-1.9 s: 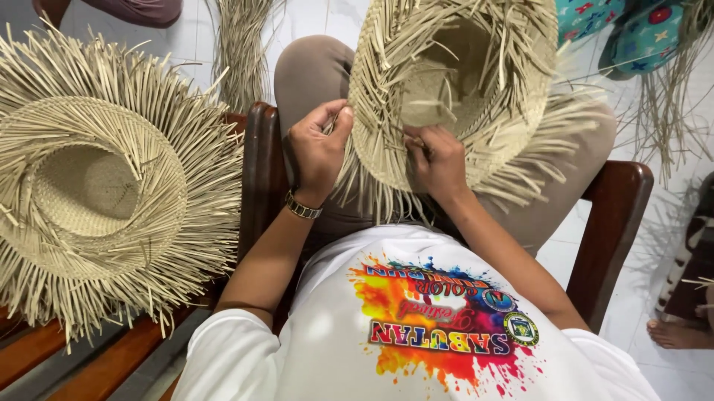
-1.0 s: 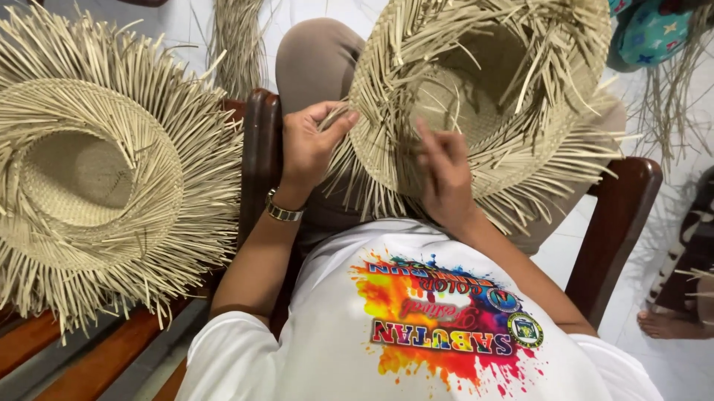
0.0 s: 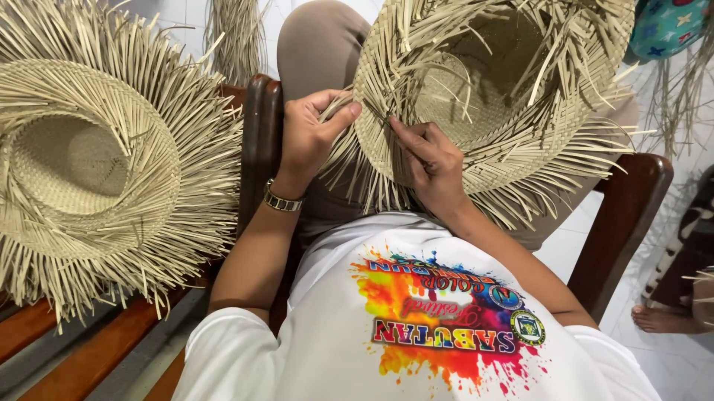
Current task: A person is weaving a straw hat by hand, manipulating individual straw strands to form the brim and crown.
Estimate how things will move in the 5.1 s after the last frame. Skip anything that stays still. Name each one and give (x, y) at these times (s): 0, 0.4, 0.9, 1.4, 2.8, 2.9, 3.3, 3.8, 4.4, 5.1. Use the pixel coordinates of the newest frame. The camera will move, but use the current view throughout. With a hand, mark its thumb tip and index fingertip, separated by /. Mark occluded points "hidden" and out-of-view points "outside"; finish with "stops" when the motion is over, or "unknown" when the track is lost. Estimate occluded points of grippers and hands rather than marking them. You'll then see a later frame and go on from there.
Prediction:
right hand: (406, 140)/(393, 121) (410, 141)/(393, 120) (408, 139)/(392, 120) (413, 141)/(396, 121) (406, 135)/(389, 118) (406, 135)/(388, 117) (401, 136)/(391, 118) (398, 133)/(386, 116) stops

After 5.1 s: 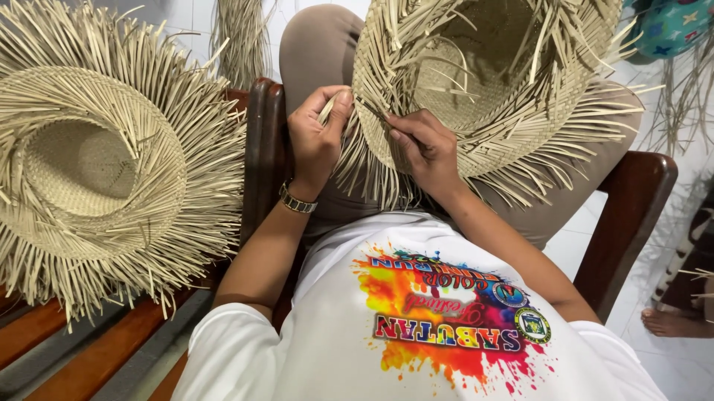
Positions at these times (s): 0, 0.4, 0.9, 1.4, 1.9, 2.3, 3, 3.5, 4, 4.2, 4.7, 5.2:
left hand: (347, 93)/(356, 94) (358, 107)/(364, 105) (351, 104)/(352, 107) (346, 111)/(345, 113) (344, 91)/(342, 76) (349, 90)/(335, 70) (349, 88)/(332, 67) (343, 83)/(313, 61) (336, 90)/(318, 83) (362, 100)/(358, 94) (336, 85)/(330, 73) (343, 80)/(333, 66)

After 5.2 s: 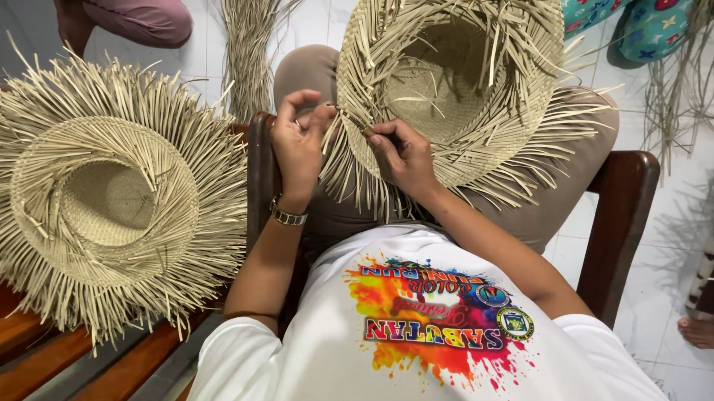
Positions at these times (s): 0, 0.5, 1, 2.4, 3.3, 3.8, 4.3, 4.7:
fringed woven straw hat: (450, 80) (450, 80) (449, 81) (447, 80) (451, 81) (452, 79) (463, 123) (453, 112)
thin metal weaving needle: (358, 124) (361, 131) (368, 138) (384, 157) (384, 153) hidden hidden hidden
left hand: (327, 105)/(317, 94) (342, 114)/(313, 114) (345, 118)/(313, 122) (347, 118)/(313, 129) (357, 119)/(333, 120) (339, 120)/(328, 100) (359, 126)/(355, 94) (347, 131)/(346, 125)
right hand: (372, 135)/(371, 129) (378, 138)/(367, 138) (381, 149)/(377, 144) (394, 163)/(389, 163) (395, 166)/(392, 166) (443, 122)/(445, 124) (429, 177)/(442, 196) (447, 170)/(439, 129)

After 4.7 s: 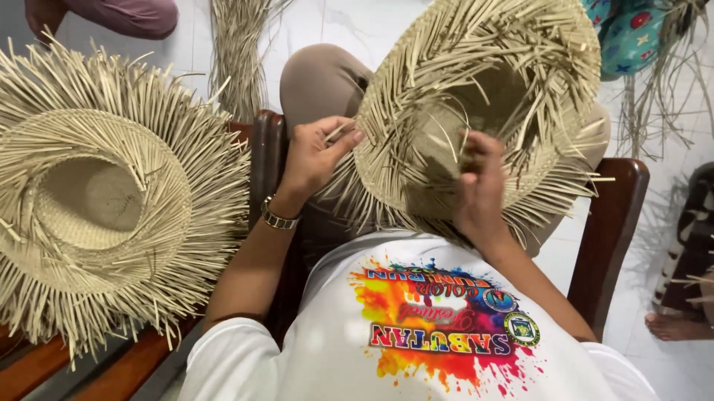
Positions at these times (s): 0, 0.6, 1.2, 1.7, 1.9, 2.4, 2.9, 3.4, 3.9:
right hand: (471, 171)/(459, 130) (444, 184)/(442, 166) (411, 176)/(394, 157) (404, 179)/(392, 160) (401, 176)/(390, 158) (396, 174)/(390, 153) (403, 175)/(390, 154) (403, 173)/(390, 154) (398, 170)/(386, 153)

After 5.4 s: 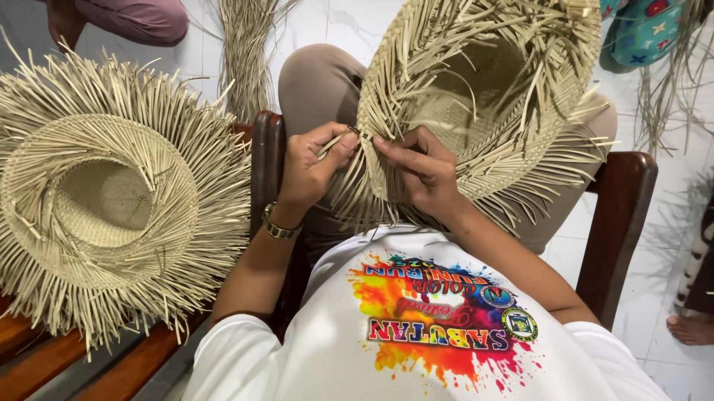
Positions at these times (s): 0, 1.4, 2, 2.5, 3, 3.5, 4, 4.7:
thin metal weaving needle: (364, 134) (357, 127) (356, 127) (356, 127) (359, 128) (375, 146) (380, 154) (421, 131)
left hand: (356, 135)/(361, 145) (331, 125)/(330, 104) (342, 119)/(320, 77) (346, 121)/(310, 79) (362, 131)/(354, 120) (360, 128)/(359, 130) (354, 122)/(353, 121) (355, 124)/(353, 117)
right hand: (396, 152)/(377, 141) (383, 154)/(374, 135) (381, 155)/(371, 138) (380, 155)/(372, 137) (380, 153)/(371, 133) (397, 162)/(383, 152) (406, 169)/(388, 153) (422, 158)/(412, 148)

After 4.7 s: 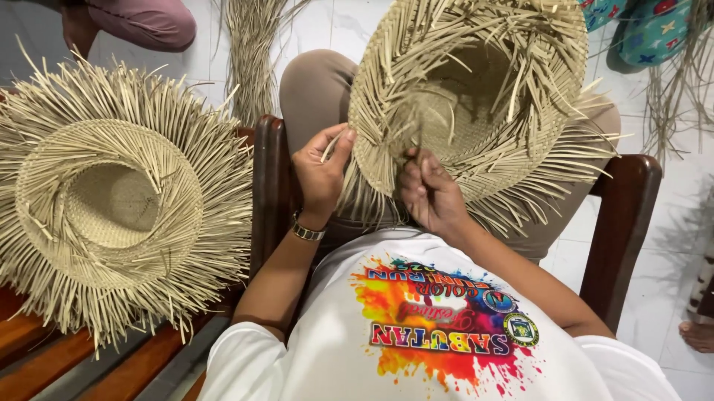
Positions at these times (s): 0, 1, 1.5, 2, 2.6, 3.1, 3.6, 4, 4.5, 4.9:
thin metal weaving needle: (419, 136) (380, 153) stops
left hand: (353, 130)/(351, 123) (358, 145)/(349, 126) stops
right hand: (421, 163)/(410, 153) (406, 173)/(394, 159) (407, 175)/(391, 158) (409, 174)/(390, 157) (410, 173)/(391, 158) (411, 175)/(392, 157) (411, 173)/(393, 160) (413, 169)/(394, 161) (403, 171)/(394, 162) (402, 172)/(393, 159)

